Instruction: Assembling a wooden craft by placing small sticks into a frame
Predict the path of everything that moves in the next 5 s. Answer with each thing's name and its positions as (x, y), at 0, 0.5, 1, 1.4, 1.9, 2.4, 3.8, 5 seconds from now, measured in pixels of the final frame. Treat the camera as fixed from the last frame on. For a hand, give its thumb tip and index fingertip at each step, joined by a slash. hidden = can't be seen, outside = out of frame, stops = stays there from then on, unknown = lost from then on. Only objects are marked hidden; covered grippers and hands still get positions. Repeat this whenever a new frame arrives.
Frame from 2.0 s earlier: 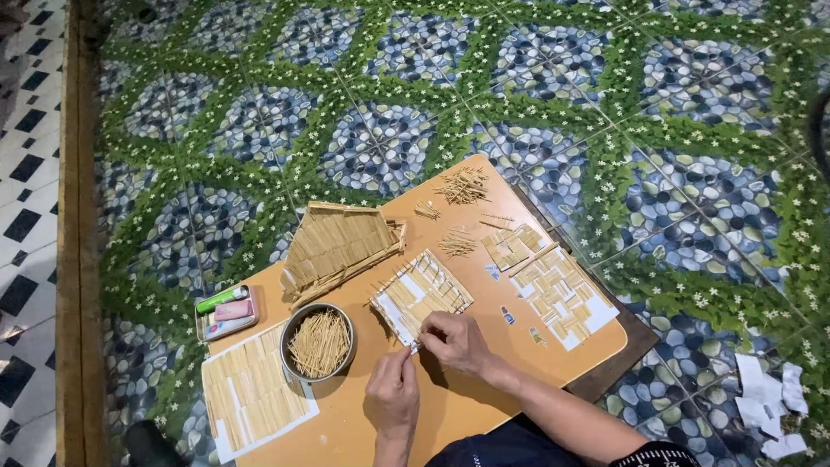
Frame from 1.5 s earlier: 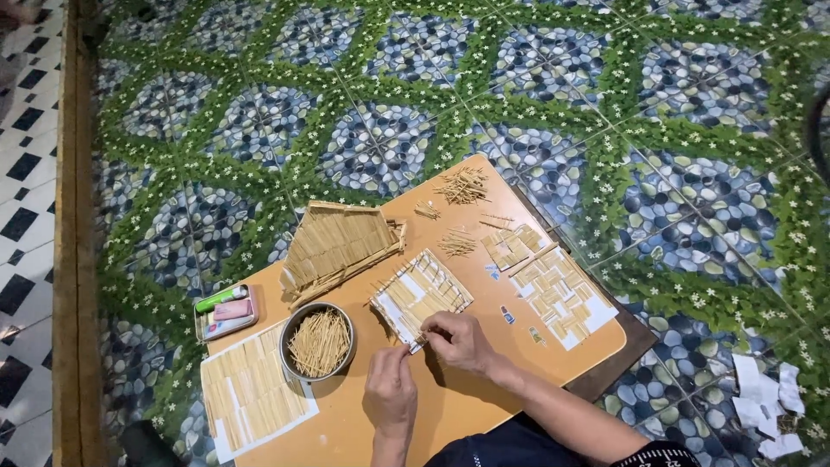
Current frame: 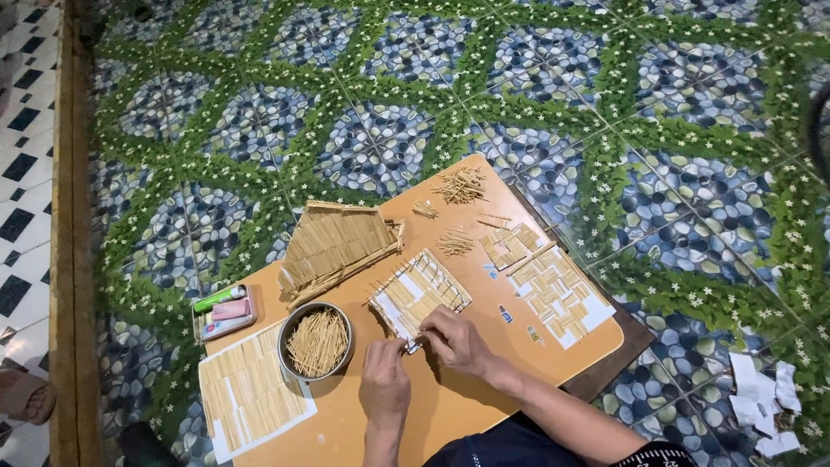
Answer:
right hand: (426, 330)/(425, 333) (425, 332)/(425, 332) (428, 333)/(430, 337) (429, 335)/(434, 343) (432, 338)/(430, 346) (432, 333)/(422, 336) (428, 330)/(428, 339) (414, 318)/(413, 324)

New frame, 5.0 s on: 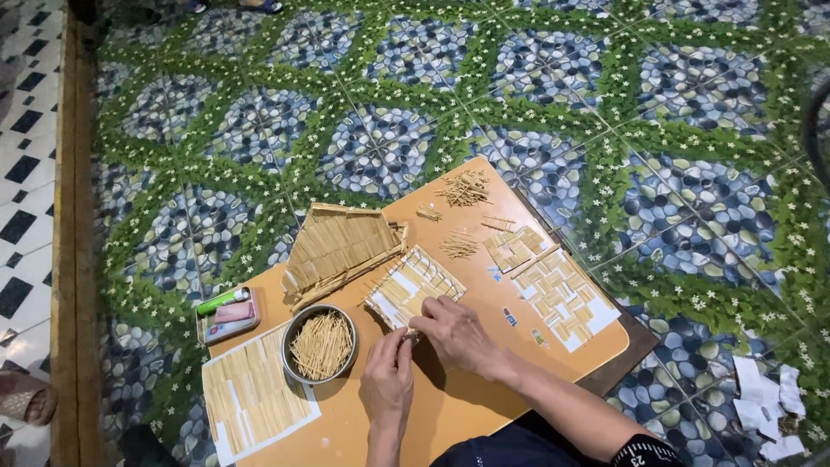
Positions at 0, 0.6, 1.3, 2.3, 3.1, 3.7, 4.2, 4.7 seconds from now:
right hand: (418, 320)/(418, 327) (430, 323)/(424, 324) (425, 325)/(428, 328) (420, 320)/(421, 324) (420, 321)/(416, 321) (407, 335)/(412, 335) (432, 328)/(431, 333) (433, 323)/(427, 329)

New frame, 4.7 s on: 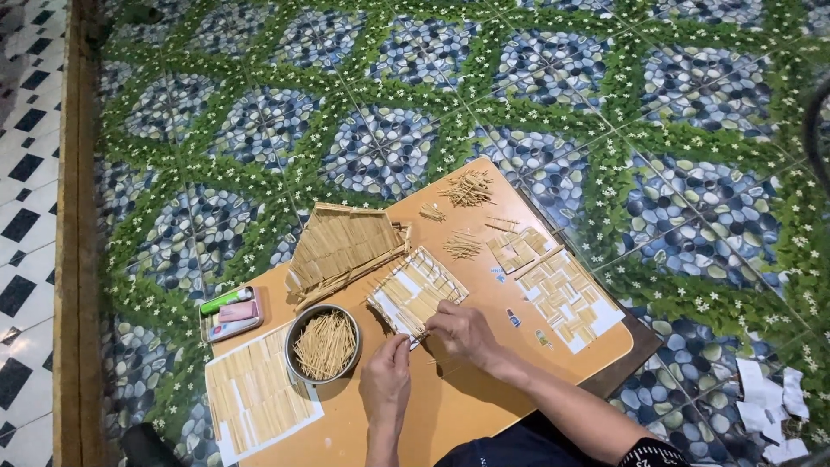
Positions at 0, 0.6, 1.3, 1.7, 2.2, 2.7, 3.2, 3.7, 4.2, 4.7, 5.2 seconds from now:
thin wooden stick: (419, 337) (416, 340) (417, 341) (418, 341) (418, 340) (418, 339) (418, 340) (420, 338) (432, 361) (435, 367) (424, 358)
left hand: (403, 345)/(408, 339) (403, 345)/(407, 340) (404, 344)/(410, 352) (405, 347)/(408, 341) (401, 350)/(410, 356) (400, 353)/(406, 364) (409, 358)/(407, 347) (407, 358)/(405, 347) (425, 370)/(422, 357) (427, 371)/(429, 369) (415, 364)/(419, 360)
right hand: (436, 323)/(430, 329) (434, 319)/(428, 332) (427, 325)/(423, 323) (426, 325)/(422, 322) (429, 328)/(426, 332) (429, 328)/(427, 334) (426, 325)/(426, 335) (428, 332)/(429, 330) (454, 348)/(457, 357) (443, 359)/(448, 365) (427, 350)/(436, 353)

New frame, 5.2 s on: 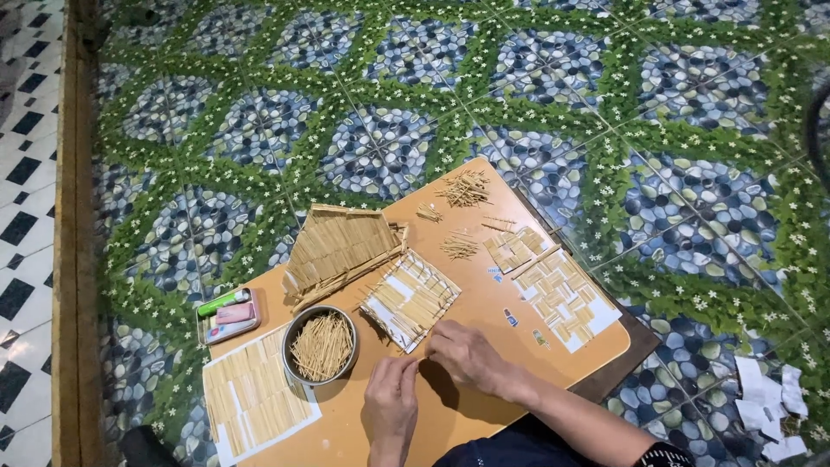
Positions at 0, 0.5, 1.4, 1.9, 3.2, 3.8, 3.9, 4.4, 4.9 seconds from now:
thin wooden stick: (421, 359) (417, 347) (412, 343) (415, 341) hidden hidden hidden hidden hidden
left hand: (412, 365)/(417, 361) (407, 352)/(398, 331) (408, 350)/(406, 341) (412, 349)/(409, 346) (406, 353)/(411, 345) (406, 359)/(409, 352) stops
right hand: (424, 351)/(433, 354) (426, 341)/(427, 346) (430, 333)/(416, 331) (426, 328)/(430, 338) (435, 319)/(440, 331) (436, 314)/(438, 329) (425, 316)/(434, 329) (443, 317)/(443, 329) (439, 322)/(444, 334)

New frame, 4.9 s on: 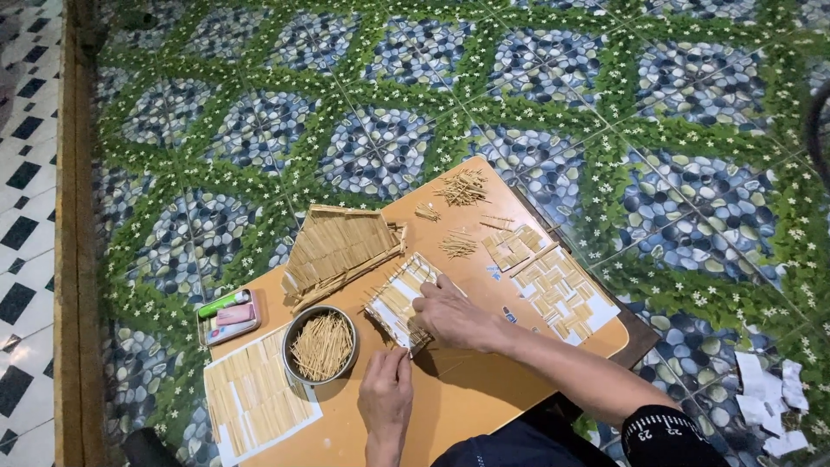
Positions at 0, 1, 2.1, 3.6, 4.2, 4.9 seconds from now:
left hand: (404, 356)/(405, 350) (397, 345)/(397, 337) stops
right hand: (438, 319)/(443, 332) (427, 305)/(433, 322) (454, 342)/(457, 354) (442, 332)/(430, 338) (453, 325)/(426, 320) (447, 326)/(419, 323)

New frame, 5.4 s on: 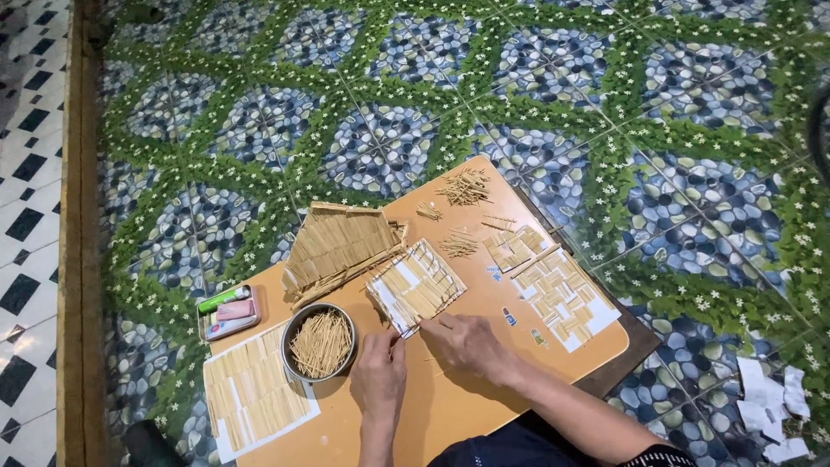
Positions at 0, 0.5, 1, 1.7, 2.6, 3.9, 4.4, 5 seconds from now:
left hand: (398, 340)/(397, 336) (403, 339)/(397, 337) (400, 342)/(398, 335) (398, 339)/(398, 334) (411, 364)/(409, 354) (419, 364)/(418, 370) (411, 360)/(417, 366) (387, 365)/(390, 362)
right hand: (444, 328)/(426, 327) (440, 326)/(425, 325) (444, 323)/(427, 323) (445, 326)/(426, 325) (455, 349)/(453, 355) (429, 352)/(438, 352) (427, 350)/(432, 355) (443, 272)/(444, 284)

